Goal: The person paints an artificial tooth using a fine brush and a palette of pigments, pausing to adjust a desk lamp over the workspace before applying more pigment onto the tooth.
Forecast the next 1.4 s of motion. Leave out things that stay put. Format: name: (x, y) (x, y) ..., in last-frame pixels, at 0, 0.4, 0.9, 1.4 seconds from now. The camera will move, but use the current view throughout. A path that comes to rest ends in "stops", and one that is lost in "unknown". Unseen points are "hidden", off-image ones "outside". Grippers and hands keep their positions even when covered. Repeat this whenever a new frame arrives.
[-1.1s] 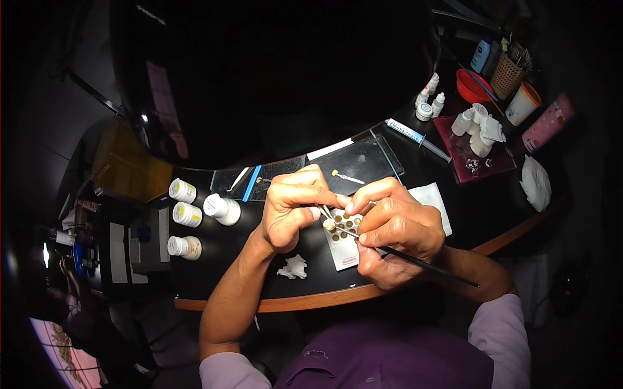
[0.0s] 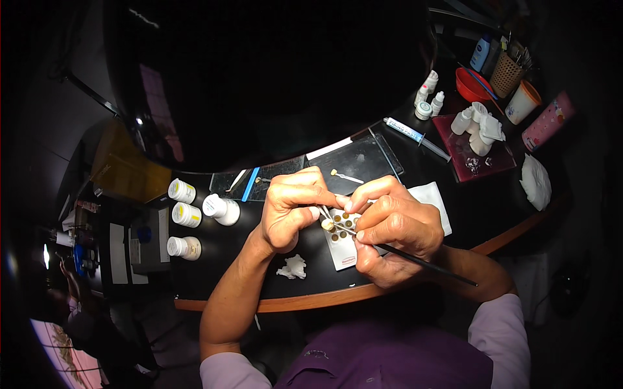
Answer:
fine black paintbrush: (406, 256) (415, 236) (411, 234) (410, 249)

